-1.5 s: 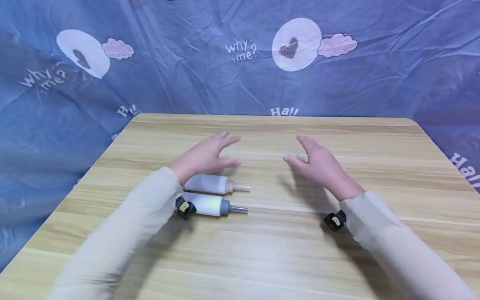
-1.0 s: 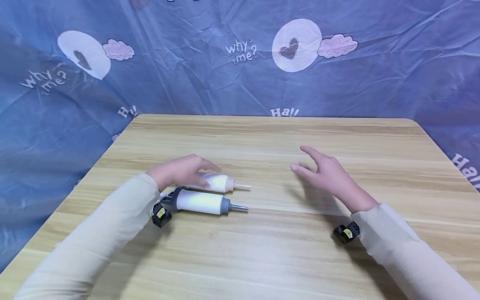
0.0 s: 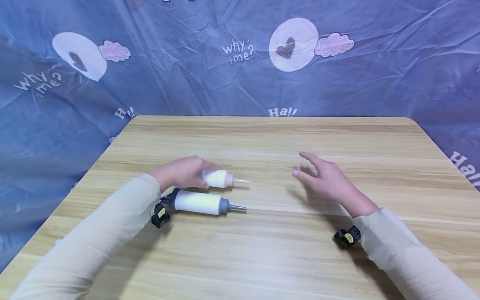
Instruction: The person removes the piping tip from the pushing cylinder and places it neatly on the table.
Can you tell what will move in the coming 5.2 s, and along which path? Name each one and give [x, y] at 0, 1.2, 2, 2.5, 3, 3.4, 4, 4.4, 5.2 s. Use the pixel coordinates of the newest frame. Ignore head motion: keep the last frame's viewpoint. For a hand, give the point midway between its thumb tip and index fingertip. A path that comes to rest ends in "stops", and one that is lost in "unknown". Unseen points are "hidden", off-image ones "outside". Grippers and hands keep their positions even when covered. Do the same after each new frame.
white piping syringe with pink collar: [206, 178] [245, 184] [254, 188] [255, 191] [255, 193] [254, 193] [252, 192] stops
pink screw ring: [229, 180] [270, 183] [279, 189] [281, 192] [282, 194] [281, 193] [279, 193] [276, 193] [276, 190]
long pink piping tip: [241, 181] [284, 185] [292, 190] [293, 192] [293, 194] [293, 193] [291, 193] [290, 194] [290, 189]
left hand: [218, 179] [257, 184] [266, 189] [266, 192] [267, 194] [266, 193] [264, 193] stops
right hand: [303, 161] [278, 183] [281, 191] [283, 195] [286, 201] [286, 201] [283, 201] [279, 199] [282, 192]

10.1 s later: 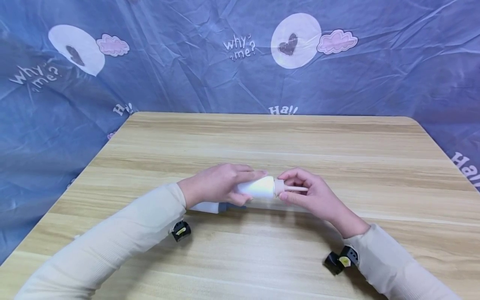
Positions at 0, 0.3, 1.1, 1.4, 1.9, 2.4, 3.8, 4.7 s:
white piping syringe with pink collar: [253, 187] [252, 187] [253, 186] [253, 187] [252, 186] [253, 186] [226, 173] [208, 172]
left hand: [263, 188] [263, 188] [263, 188] [264, 189] [263, 187] [263, 188] [236, 174] [218, 173]

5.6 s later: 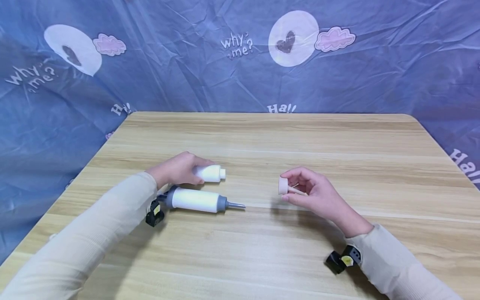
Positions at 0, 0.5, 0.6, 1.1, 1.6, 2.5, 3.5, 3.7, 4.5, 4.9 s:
pink screw ring: [283, 186] [282, 186] [282, 186] [281, 187] [277, 187] hidden [265, 184] stops
long pink piping tip: [295, 190] [295, 191] [294, 191] [293, 191] [288, 191] hidden [278, 188] stops
left hand: [212, 174] [213, 174] [213, 173] [240, 172] [268, 188] [278, 191] [267, 185] stops

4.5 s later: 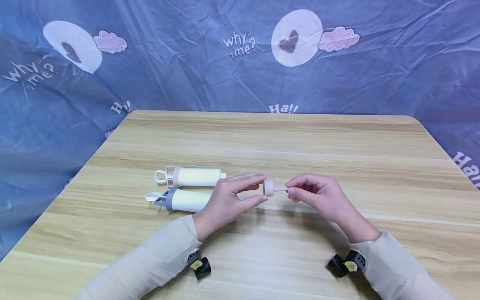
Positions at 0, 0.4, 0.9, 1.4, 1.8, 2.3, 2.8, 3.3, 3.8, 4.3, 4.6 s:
pink screw ring: [269, 187] [269, 188] [272, 189] [273, 191] [273, 191] [273, 191] [275, 191] [280, 188] [290, 182] [308, 172] [317, 175]
long pink piping tip: [281, 189] [279, 189] [278, 189] [265, 191] [264, 191] [263, 191] [265, 191] [270, 188] [273, 181] [283, 176] [291, 171]
left hand: [271, 189] [272, 190] [275, 191] [276, 192] [276, 193] [275, 192] [277, 192] [283, 191] [282, 183] [293, 175] [300, 170]
right hand: [295, 190] [293, 190] [290, 191] [287, 193] [286, 194] [285, 189] [282, 192] [288, 190] [299, 182] [315, 172] [323, 174]

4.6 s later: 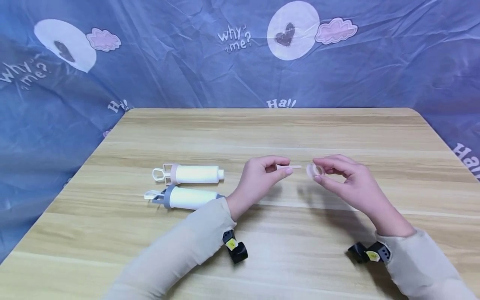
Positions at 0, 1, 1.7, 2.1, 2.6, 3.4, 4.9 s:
long pink piping tip: [288, 167] [288, 175] [289, 179] [290, 182] [289, 180] [282, 181] [282, 181]
left hand: [297, 166] [301, 176] [304, 177] [299, 181] [298, 178] [243, 176] [207, 204]

